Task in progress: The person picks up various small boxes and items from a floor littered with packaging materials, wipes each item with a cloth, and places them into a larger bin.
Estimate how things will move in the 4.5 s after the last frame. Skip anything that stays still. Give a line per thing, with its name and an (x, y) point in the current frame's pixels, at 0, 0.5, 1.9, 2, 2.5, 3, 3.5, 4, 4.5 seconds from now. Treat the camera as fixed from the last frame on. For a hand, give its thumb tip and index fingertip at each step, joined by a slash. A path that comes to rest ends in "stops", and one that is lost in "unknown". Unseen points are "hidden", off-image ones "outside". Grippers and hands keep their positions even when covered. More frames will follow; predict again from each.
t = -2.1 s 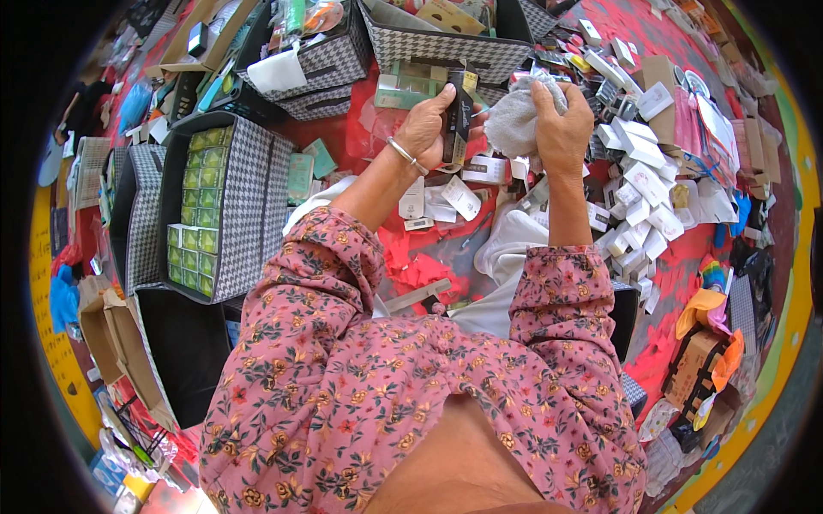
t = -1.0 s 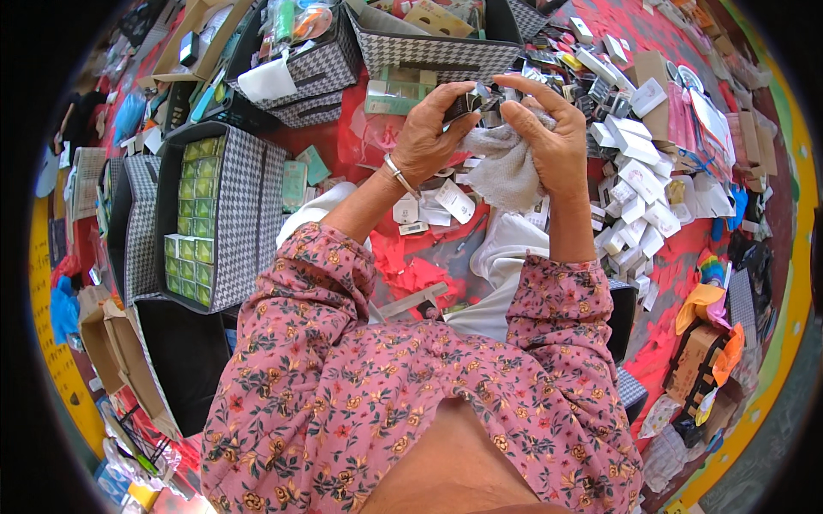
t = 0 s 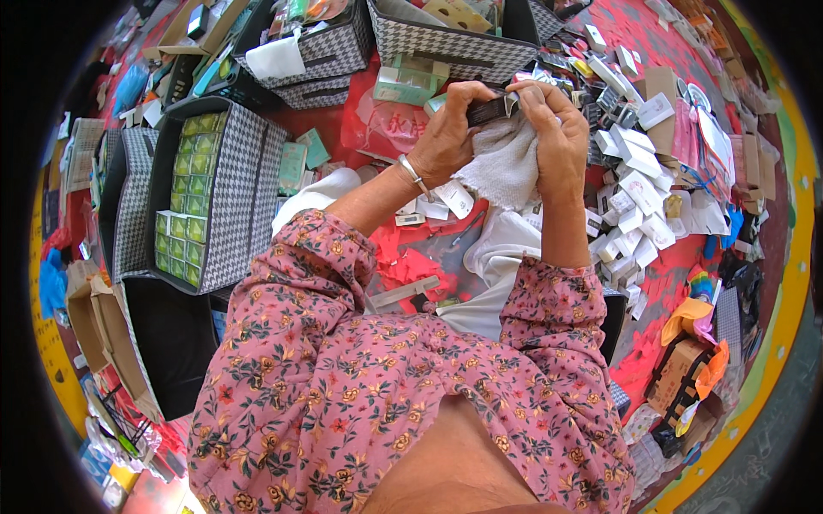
light grey wiping cloth: (502, 161) (487, 161) (493, 161) (494, 163) (496, 155) (489, 155) (490, 153) stops
left hand: (492, 131)/(486, 94) (487, 131)/(471, 91) (496, 138)/(488, 88) (495, 135)/(489, 89) (487, 126)/(487, 84) (482, 117)/(480, 89) (473, 113)/(479, 83) (482, 125)/(477, 86) (481, 128)/(476, 87)
right hand: (527, 96)/(513, 91) (507, 106)/(502, 91) (508, 109)/(506, 93) (508, 109)/(507, 93) (515, 96)/(505, 80) (510, 97)/(501, 82) (512, 96)/(501, 78) (512, 99)/(509, 92) (512, 99)/(510, 96)

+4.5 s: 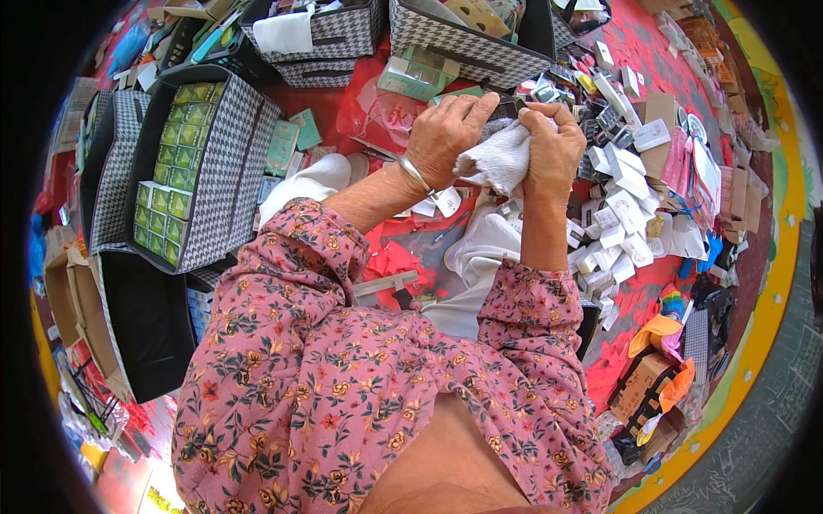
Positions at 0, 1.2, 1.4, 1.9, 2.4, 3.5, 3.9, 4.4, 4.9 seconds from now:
slim black and gold box: (504, 109) (495, 109) (495, 107) (492, 107) (487, 108) (486, 102) (487, 110) (468, 128) (453, 143)
light grey wiping cloth: (496, 155) (528, 162) (511, 162) (505, 160) (494, 164) (479, 164) (496, 156) (522, 156) (478, 117)
left hand: (489, 135)/(493, 94) (486, 123)/(502, 87) (493, 124)/(503, 86) (488, 125)/(500, 89) (491, 128)/(496, 93) (483, 116)/(496, 80) (487, 126)/(498, 92) (476, 92)/(507, 92) (460, 79)/(488, 101)
right hand: (526, 113)/(524, 109) (537, 106)/(532, 85) (529, 107)/(527, 83) (526, 103)/(524, 84) (513, 109)/(516, 88) (502, 118)/(520, 79) (508, 109)/(509, 101) (531, 100)/(520, 99) (494, 83)/(512, 84)

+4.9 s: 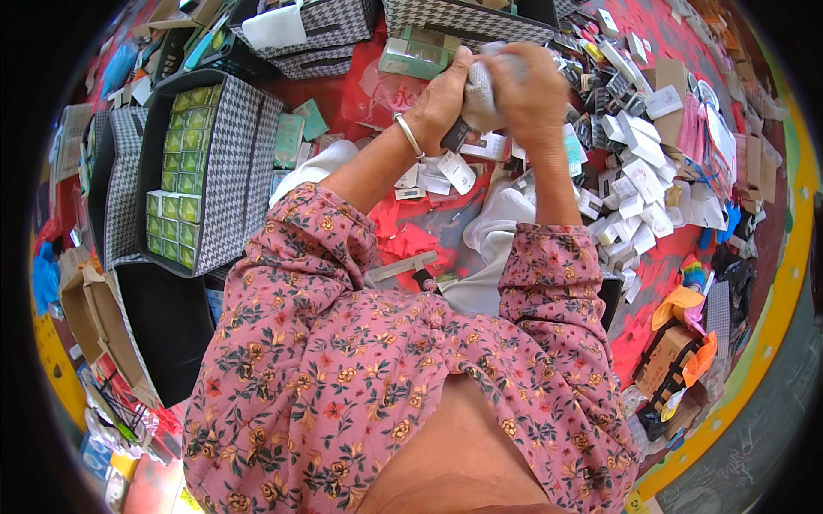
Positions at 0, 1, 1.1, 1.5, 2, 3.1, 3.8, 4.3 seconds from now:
slim black and gold box: (462, 118) (447, 70) (435, 68) (447, 56) (456, 59) (433, 75) (445, 67) (459, 117)
light grey wiping cloth: (485, 90) (459, 125) (480, 181) (454, 166) (462, 158) (473, 174) (456, 168) (474, 80)
left hand: (463, 52)/(494, 74) (439, 47)/(470, 57) (418, 35)/(452, 39) (424, 19)/(457, 17) (426, 13)/(452, 8) (423, 34)/(435, 33) (428, 27)/(456, 28) (462, 55)/(485, 62)
right hand: (498, 54)/(517, 54) (452, 113)/(463, 110) (474, 127)/(477, 130) (447, 103)/(438, 124) (460, 111)/(483, 112) (455, 119)/(465, 123) (440, 117)/(465, 122) (465, 72)/(483, 75)

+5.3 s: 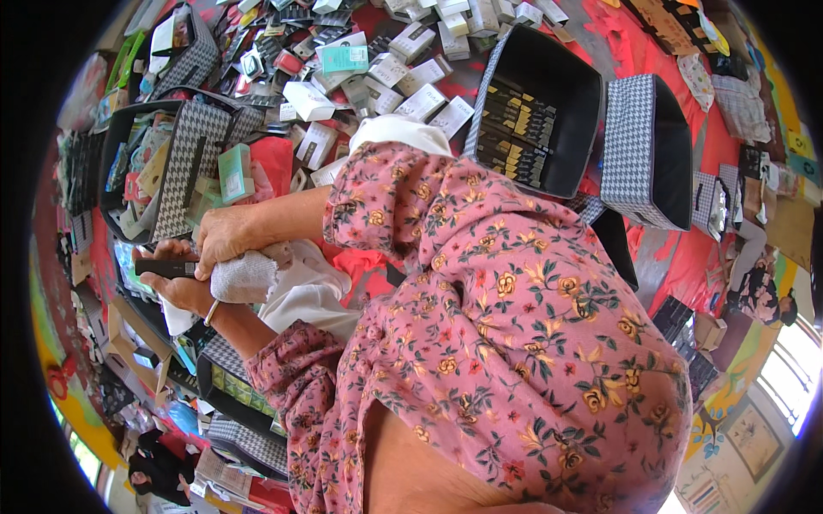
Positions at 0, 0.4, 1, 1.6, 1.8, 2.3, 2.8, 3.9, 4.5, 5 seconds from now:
slim black and gold box: (167, 269) outside (522, 65) (499, 73) (501, 72) (505, 71) hidden hidden hidden hidden
light grey wiping cloth: (244, 278) (483, 70) (543, 97) (535, 94) (533, 92) (538, 92) (484, 18) (287, 212) (284, 220) hidden
long white and red package: hidden hidden hidden hidden hidden hidden hidden hidden (321, 291) (274, 284)
left hand: (139, 279)/(139, 246) (189, 247)/(193, 228) (230, 236)/(232, 228) (245, 219)/(248, 216) (246, 216)/(249, 213) (239, 221)/(240, 217) (214, 351)/(209, 344) (320, 293)/(308, 299) (321, 268)/(312, 280) (293, 301)/(283, 302)
right hand: (201, 277)/(211, 264) (465, 33)/(460, 26) (535, 76)/(538, 72) (512, 72)/(509, 72) (501, 69)/(500, 70) (541, 69)/(536, 67) outside/(466, 0) (262, 200)/(256, 203) (269, 207)/(262, 211) (257, 208)/(250, 214)

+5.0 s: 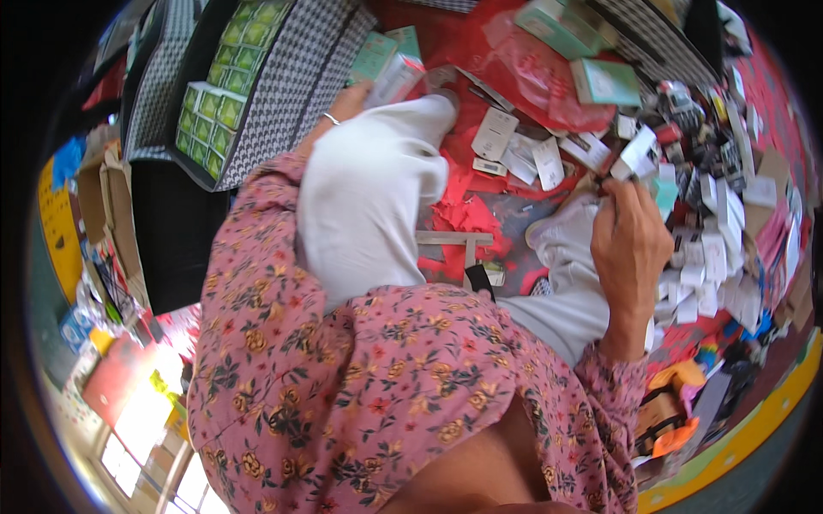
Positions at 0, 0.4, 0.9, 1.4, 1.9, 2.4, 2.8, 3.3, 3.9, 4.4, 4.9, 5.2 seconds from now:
long white and red package: (396, 80) (466, 58) (564, 196) (573, 189) stops
flat white and dark purple package: (330, 119) (330, 119) (330, 119) (330, 119) (330, 119) (330, 119) (330, 119) (330, 119) (328, 109) (393, 126) (403, 198) hidden
small teal packet: hidden hidden hidden hidden hidden (304, 176) (302, 177) (316, 198) (287, 221) stops
flat pale pink box: hidden hidden hidden hidden (352, 156) (352, 156) (352, 156) (374, 160) (376, 169) stops
left hand: (377, 110)/(370, 93) (419, 76)/(432, 56) (546, 204)/(536, 190) (581, 146)/(571, 144) (313, 157)/(323, 150) (314, 184)/(282, 169) (322, 173)/(282, 167) (357, 219)/(348, 199) (336, 139)/(301, 132) (381, 166)/(359, 145) (396, 234)/(387, 216) (372, 166)/(367, 159)
right hand: (614, 203)/(610, 189) (613, 219)/(610, 219) (650, 237)/(646, 231) (648, 230)/(645, 231) (625, 214)/(620, 210) (584, 199)/(578, 191) (574, 197)/(567, 188) (574, 195)/(568, 184) (566, 192)/(559, 182) (560, 194)/(553, 183) (567, 205)/(558, 192) (566, 205)/(558, 191)

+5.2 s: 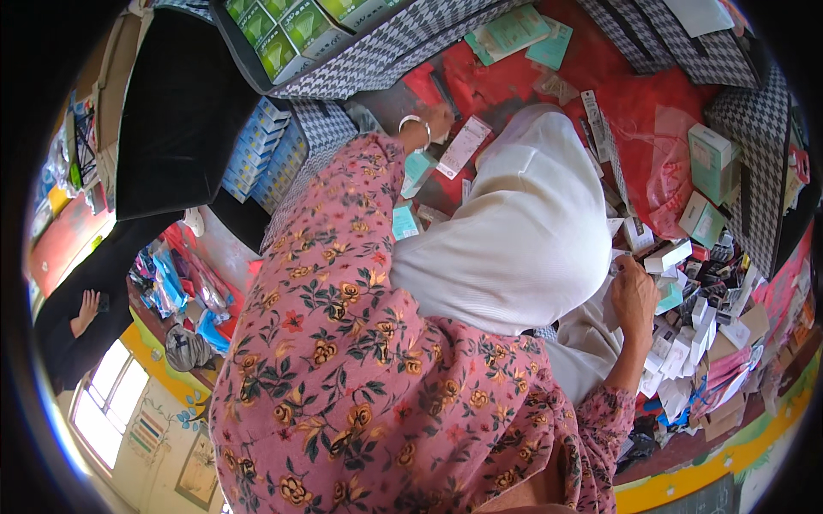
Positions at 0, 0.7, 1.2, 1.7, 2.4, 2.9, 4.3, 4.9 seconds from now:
mint card package with white back: (509, 33) (511, 31) (503, 44) (538, 84) (561, 201) stops
mint green card package: (550, 42) (550, 42) (550, 42) (550, 42) (550, 42) (550, 42) (564, 71) (729, 211)
narrow mint green package: hidden (528, 41) (561, 71) (581, 121) (594, 123) (584, 124) stops
slim black box: (444, 94) (491, 67) (527, 50) (522, 28) hidden hidden (553, 106) (718, 312)
left hand: (452, 137)/(447, 127) (504, 64)/(510, 34) (522, 79)/(519, 37) (527, 51)/(520, 34) (572, 152)/(575, 148) (525, 69)/(526, 59) (542, 109)/(597, 112) (701, 310)/(731, 339)
right hand: (623, 279)/(622, 265) (630, 285)/(630, 270) (639, 299)/(639, 285) (641, 311)/(643, 295) (645, 322)/(649, 302) (639, 322)/(648, 301) (638, 335)/(648, 319) (645, 327)/(645, 319)

